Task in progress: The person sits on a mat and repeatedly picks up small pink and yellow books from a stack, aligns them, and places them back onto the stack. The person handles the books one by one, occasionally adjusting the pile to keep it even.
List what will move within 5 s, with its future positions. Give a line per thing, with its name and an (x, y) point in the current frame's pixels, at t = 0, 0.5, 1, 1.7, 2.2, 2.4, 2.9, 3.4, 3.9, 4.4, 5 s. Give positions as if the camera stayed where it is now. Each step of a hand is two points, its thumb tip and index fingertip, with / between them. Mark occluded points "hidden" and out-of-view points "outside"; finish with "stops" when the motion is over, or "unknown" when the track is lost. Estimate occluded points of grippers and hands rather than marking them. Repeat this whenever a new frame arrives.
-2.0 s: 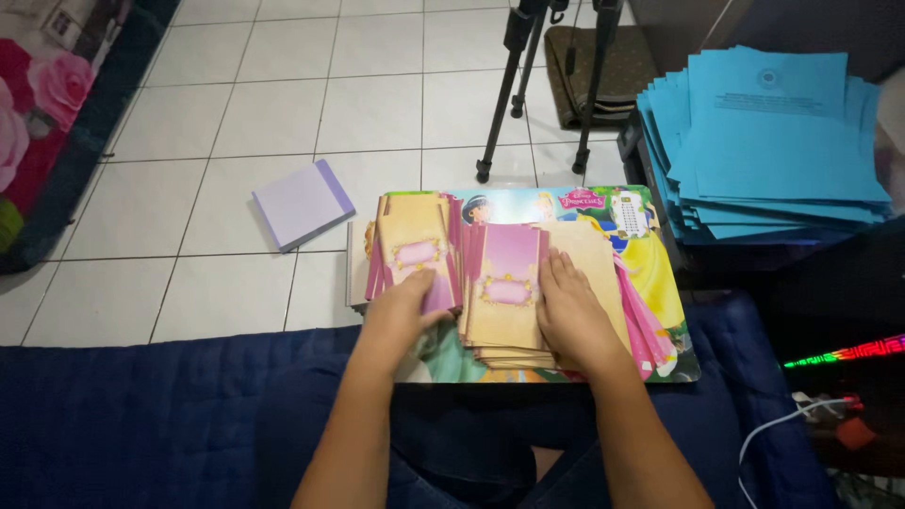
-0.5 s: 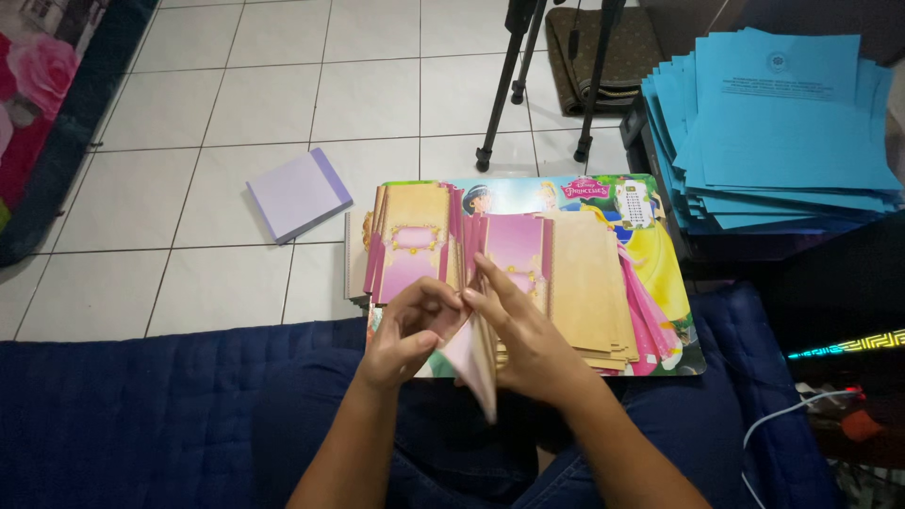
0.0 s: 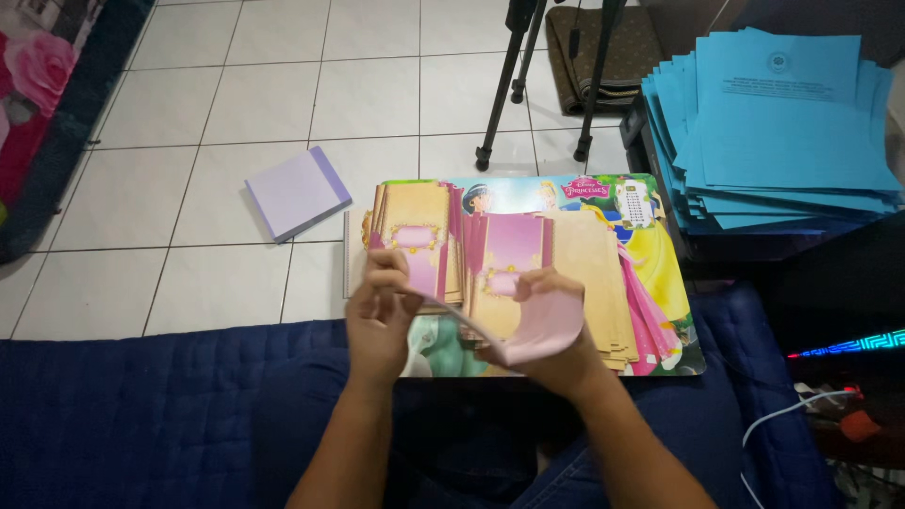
pink and yellow book cover: (509, 328) (485, 276) (521, 276) (539, 275) (540, 277) (540, 277) (540, 277) hidden hidden hidden hidden
pink and yellow book cover: hidden (459, 345) (459, 345) (459, 345) (470, 370) (482, 377) (534, 290) (540, 264) (546, 275) stops
pink and yellow book cover: hidden (531, 464) (531, 464) (531, 464) (531, 464) (531, 464) (531, 464) (531, 464) (531, 464) (559, 460) (587, 442)
left hand: (423, 288)/(412, 290) (438, 278)/(432, 260) (445, 270)/(428, 250) (548, 348)/(547, 307) (472, 352)/(416, 308) (449, 350)/(443, 345) (511, 262)/(513, 253) (473, 243)/(460, 233) (550, 312)/(550, 275) (573, 442)/(563, 436) (550, 432)/(556, 434)
right hand: (472, 340)/(531, 291) (522, 276)/(545, 254) (565, 269)/(578, 250) (566, 276)/(575, 230) (540, 293)/(532, 250) (542, 295)/(532, 252) (576, 232)/(548, 228) (578, 263)/(587, 270) (589, 279)/(608, 263) (525, 296)/(540, 233) (541, 293)/(543, 238)

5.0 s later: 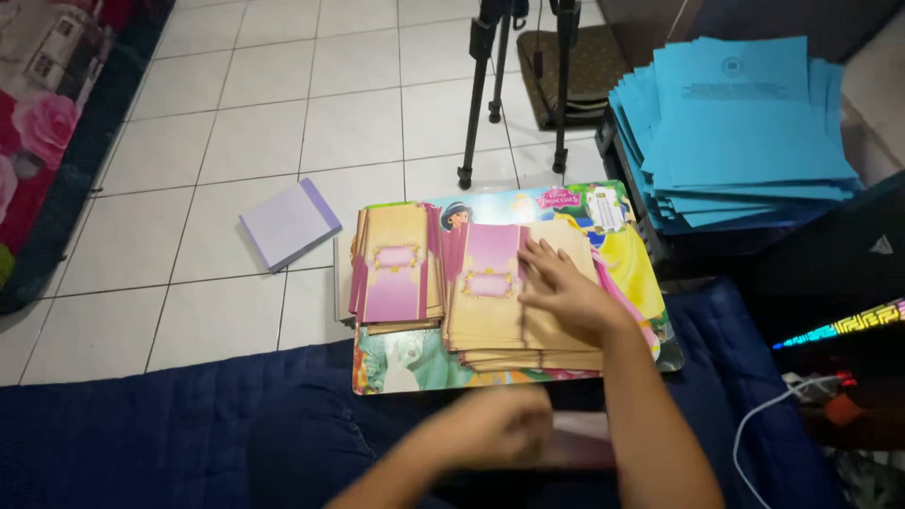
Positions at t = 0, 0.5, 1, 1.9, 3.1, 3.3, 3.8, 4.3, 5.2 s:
pink and yellow book cover: (566, 440) (523, 283) (513, 281) (518, 281) (518, 281) (518, 281) (518, 281) hidden hidden
pink and yellow book cover: (394, 262) (394, 262) (394, 262) (394, 262) (465, 319) (457, 360) (460, 352) (520, 282) (518, 281)
left hand: (533, 433)/(539, 436) (472, 267)/(467, 257) (529, 319)/(524, 282) (502, 323)/(514, 297) (452, 324)/(461, 316) (436, 349)/(447, 356) (403, 344)/(421, 333) (462, 298)/(470, 304) (521, 330)/(527, 306)
right hand: (519, 300)/(518, 247) (616, 229)/(550, 245) (564, 270)/(577, 257) (513, 312)/(504, 305) (449, 370)/(461, 284) (450, 400)/(454, 309) (474, 359)/(484, 332) (545, 276)/(564, 258) (517, 278)/(511, 247)

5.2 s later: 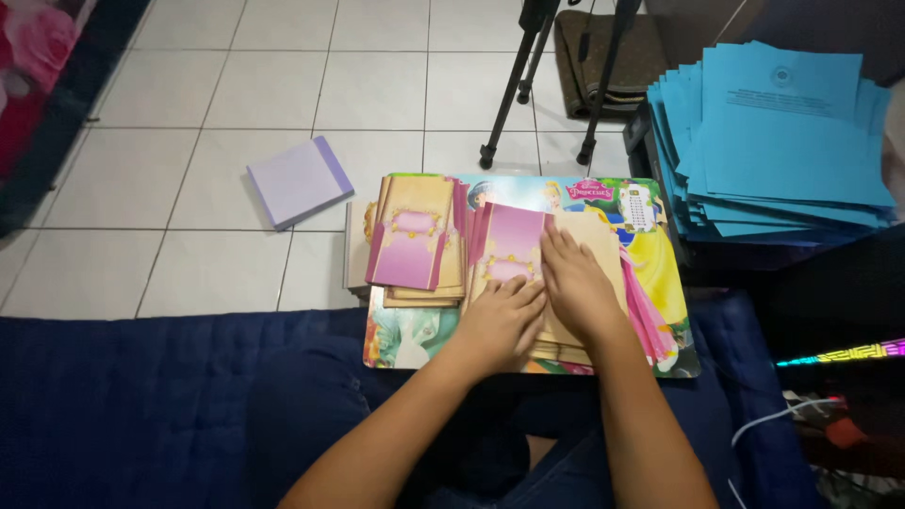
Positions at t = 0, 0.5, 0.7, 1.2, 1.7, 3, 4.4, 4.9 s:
pink and yellow book cover: (413, 230) (413, 230) (416, 229) (418, 231) (415, 231) (486, 289) (550, 274) (545, 271)
left hand: (543, 321)/(551, 298) (504, 325)/(523, 293) (452, 261)/(412, 229) (440, 272)/(415, 262) (423, 263)/(416, 262) (450, 288)/(452, 292) (554, 322)/(563, 290) (541, 318)/(547, 282)
right hand: (544, 268)/(541, 236) (537, 325)/(538, 285) (527, 313)/(540, 286) (532, 299)/(542, 290) (532, 298)/(543, 288) (509, 316)/(548, 268) (577, 278)/(616, 242) (550, 275)/(548, 239)

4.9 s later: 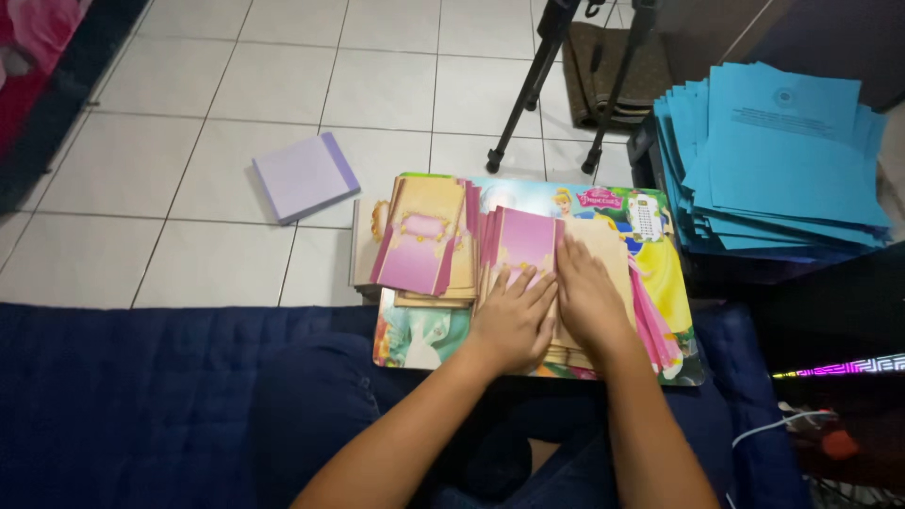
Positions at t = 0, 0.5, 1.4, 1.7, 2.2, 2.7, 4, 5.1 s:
pink and yellow book cover: (421, 233) (421, 233) (449, 235) (514, 280) (543, 286) (563, 280) (555, 279) (555, 279)
left hand: (551, 322)/(557, 287) (545, 311)/(540, 271) (431, 242)/(443, 235) (520, 284)/(499, 256) (518, 284)/(510, 276) (561, 314)/(566, 278) (415, 267)/(381, 258) (421, 273)/(388, 264)
right hand: (560, 280)/(558, 244) (556, 344)/(549, 313) (560, 306)/(568, 287) (555, 320)/(539, 293) (596, 262)/(549, 252) (589, 286)/(604, 242) (542, 309)/(550, 322) (542, 323)/(548, 320)

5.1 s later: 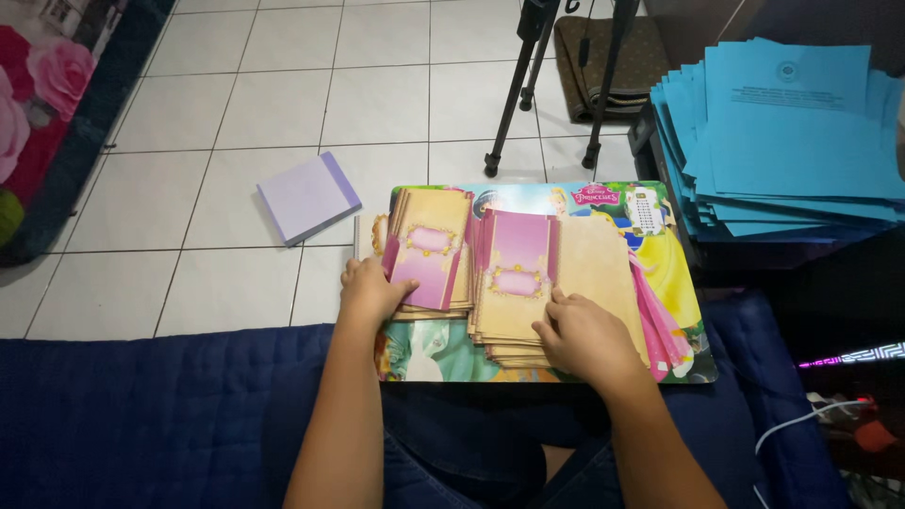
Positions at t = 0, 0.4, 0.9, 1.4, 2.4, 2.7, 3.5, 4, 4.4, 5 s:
pink and yellow book cover: (428, 247) (450, 224) (543, 270) (539, 277) stops
pink and yellow book cover: hidden (420, 239) (420, 239) (420, 239) (420, 239) (420, 239) (418, 236) (428, 233) (403, 231) (534, 298)
left hand: (416, 284)/(384, 278) (417, 262)/(417, 257) (494, 298)/(435, 252) (505, 282)/(499, 290) (551, 328)/(552, 295) (544, 326)/(549, 293) (426, 270)/(372, 257) (399, 266)/(384, 240) (383, 261)/(372, 252) (525, 323)/(480, 281)
right hand: (536, 327)/(545, 323) (537, 328)/(542, 315) (546, 310)/(538, 305) (561, 272)/(543, 264) (558, 293)/(549, 252) (551, 274)/(545, 237) (542, 314)/(550, 300) (540, 314)/(547, 303) (544, 315)/(546, 303) (530, 318)/(540, 313)

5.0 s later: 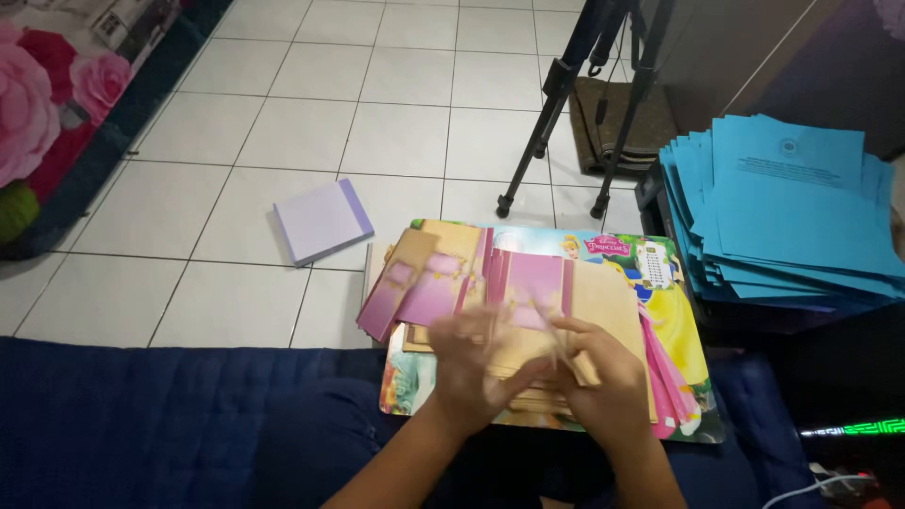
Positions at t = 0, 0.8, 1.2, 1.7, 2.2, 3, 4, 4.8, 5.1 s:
pink and yellow book cover: (554, 336) (536, 315) (573, 325) (563, 319) (564, 321) (575, 320) (575, 320) hidden hidden
pink and yellow book cover: (396, 283) (396, 283) (396, 283) (396, 283) (396, 283) (320, 326) (582, 311) (587, 323) (577, 325)
left hand: (544, 361)/(506, 315) (531, 326)/(523, 341) (543, 339)/(536, 304) (565, 367)/(566, 337) (548, 363)/(560, 328) (293, 324)/(286, 336) (548, 355)/(538, 358) (518, 320)/(526, 316) (579, 381)/(584, 342)
right hand: (548, 357)/(558, 352) (554, 362)/(566, 348) (605, 345)/(612, 335) (571, 334)/(564, 300) (562, 366)/(557, 337) (562, 369)/(555, 364) (568, 350)/(579, 328) (624, 347)/(619, 336) (613, 358)/(611, 353)

